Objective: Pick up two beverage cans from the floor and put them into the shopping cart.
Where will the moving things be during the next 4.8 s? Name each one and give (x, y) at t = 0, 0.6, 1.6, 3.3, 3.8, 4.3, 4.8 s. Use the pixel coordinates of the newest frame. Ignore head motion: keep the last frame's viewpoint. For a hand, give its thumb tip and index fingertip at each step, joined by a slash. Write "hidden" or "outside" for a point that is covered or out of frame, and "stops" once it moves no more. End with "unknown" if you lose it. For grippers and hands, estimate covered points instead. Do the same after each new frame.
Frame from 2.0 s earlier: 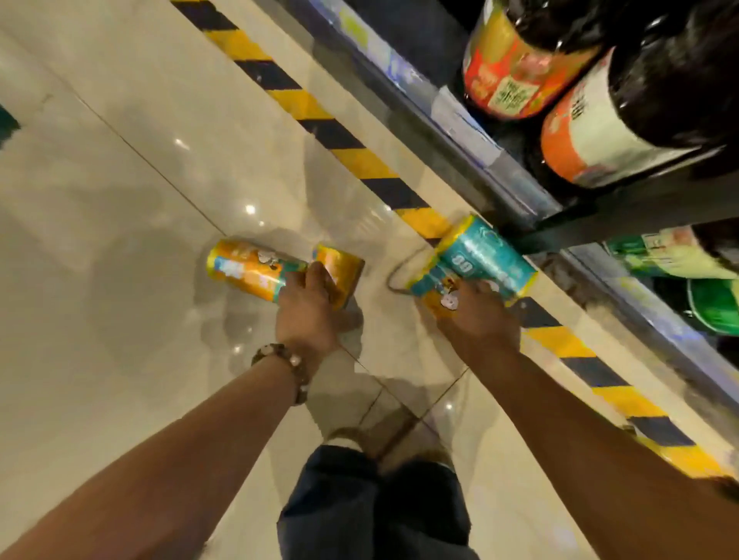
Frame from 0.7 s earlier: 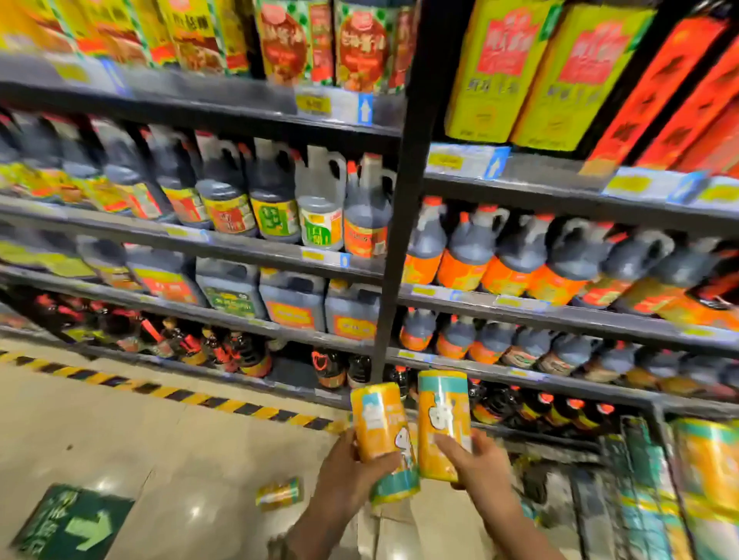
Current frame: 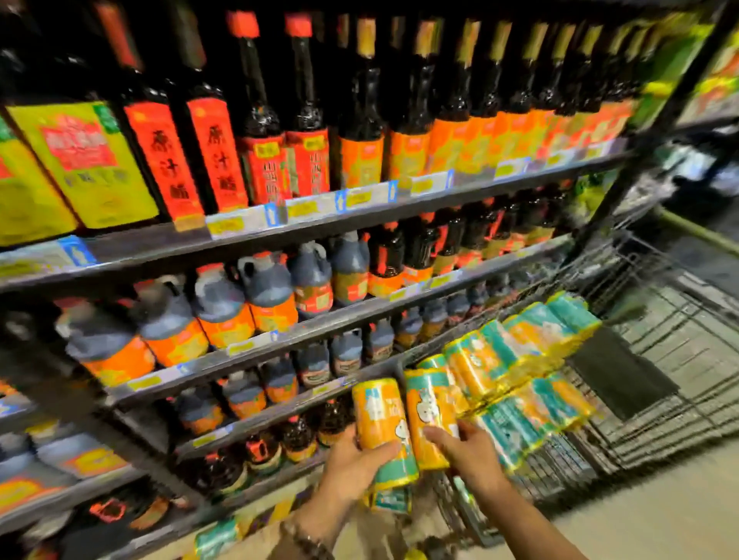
orange can with teal band: (386, 433) (465, 473) (439, 452) hidden hidden hidden (435, 451)
orange can with teal band: (431, 418) (497, 455) (471, 448) hidden hidden (468, 447) (468, 447)
teal can with yellow lid: (217, 538) (217, 538) (217, 538) (219, 538) (267, 550) (326, 457) (520, 416)
orange can with teal band: hidden (396, 448) (396, 448) (365, 498) (332, 537) (391, 436) (537, 425)
left hand: (398, 457)/(381, 438) (503, 444)/(477, 455) (470, 437)/(467, 431) (229, 555)/(217, 528) (276, 545)/(260, 537) (336, 451)/(317, 441) (533, 401)/(505, 393)
right hand: (419, 433)/(430, 434) (500, 454)/(511, 447) (487, 443)/(477, 429) (342, 509)/(344, 486) (310, 512)/(319, 500) (366, 414)/(378, 403) (551, 389)/(551, 393)

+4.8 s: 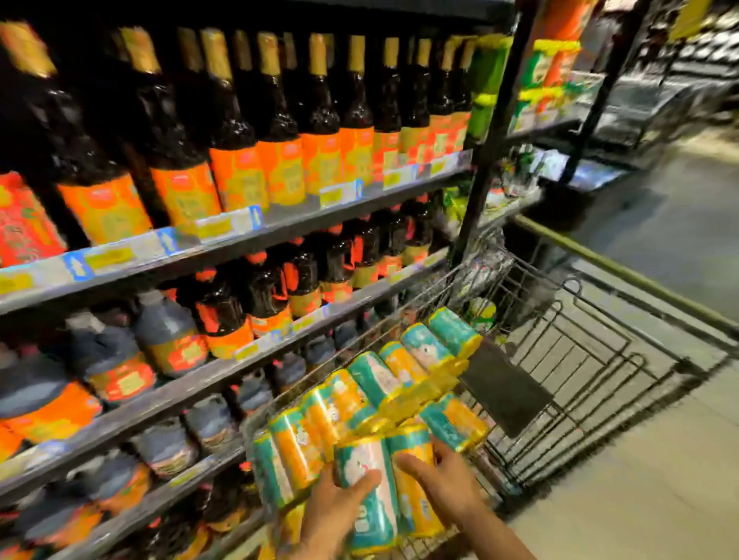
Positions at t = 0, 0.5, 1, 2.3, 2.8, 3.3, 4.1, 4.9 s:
teal can with yellow lid: (367, 494) (445, 423) (443, 422) hidden hidden hidden hidden (429, 429)
orange can with teal band: (416, 479) (475, 405) (461, 403) hidden hidden hidden hidden (460, 406)
teal can with yellow lid: outside outside outside outside outside outside outside (349, 543)
teal can with yellow lid: outside outside outside outside outside outside outside (396, 485)
left hand: (380, 471)/(356, 462) (458, 399)/(438, 408) (449, 396)/(433, 402) outside outside outside/(310, 551) outside (357, 541)/(358, 545)
right hand: (392, 456)/(408, 450) (459, 391)/(473, 390) (455, 392)/(458, 389) outside outside outside outside (409, 519)/(408, 516)

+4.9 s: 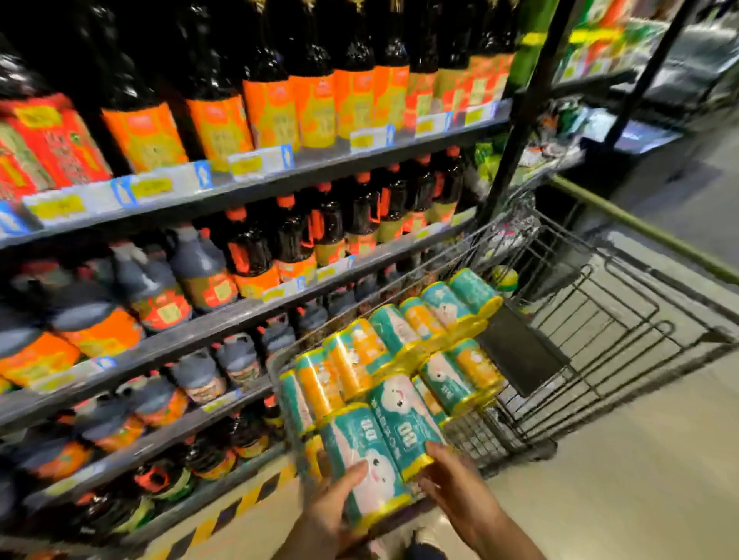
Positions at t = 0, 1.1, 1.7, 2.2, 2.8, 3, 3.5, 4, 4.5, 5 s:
teal can with yellow lid: (364, 462) (399, 414) stops
teal can with yellow lid: (408, 424) (426, 387) hidden hidden hidden hidden hidden hidden hidden (424, 394)
orange can with teal band: outside outside outside outside outside outside outside outside outside (311, 488)
orange can with teal band: outside outside outside outside outside outside outside outside outside (359, 462)
left hand: (370, 463)/(370, 467) (405, 413)/(390, 407) outside outside outside outside outside outside outside (326, 471)/(319, 460)
right hand: (419, 450)/(418, 448) (435, 416)/(431, 412) outside outside outside outside outside outside outside (339, 480)/(353, 448)

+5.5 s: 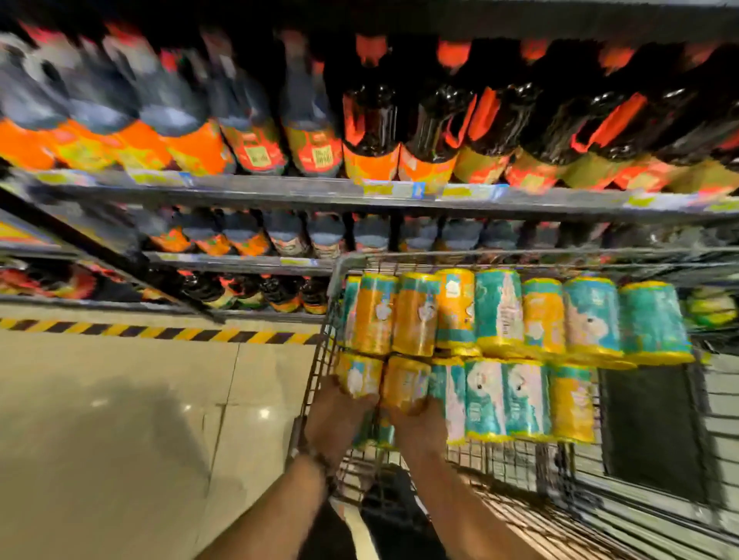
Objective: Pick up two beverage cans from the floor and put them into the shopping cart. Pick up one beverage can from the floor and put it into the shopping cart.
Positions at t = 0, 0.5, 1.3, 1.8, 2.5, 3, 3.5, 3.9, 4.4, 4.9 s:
orange can with teal band: outside outside outside outside outside outside (138, 547) (358, 438) (457, 394) (449, 393)
left hand: (384, 391)/(357, 383) (370, 388)/(349, 373) (207, 526)/(201, 503) outside outside outside outside/(100, 531) (384, 451)/(357, 422) (485, 403)/(455, 381) (473, 391)/(437, 369)
right hand: (379, 405)/(406, 399) (380, 398)/(419, 373) (257, 453)/(296, 413) outside (217, 551)/(215, 541) (145, 543)/(145, 529) (242, 526)/(247, 491) (404, 513)/(418, 496) (409, 513)/(417, 512) (416, 515)/(425, 515)

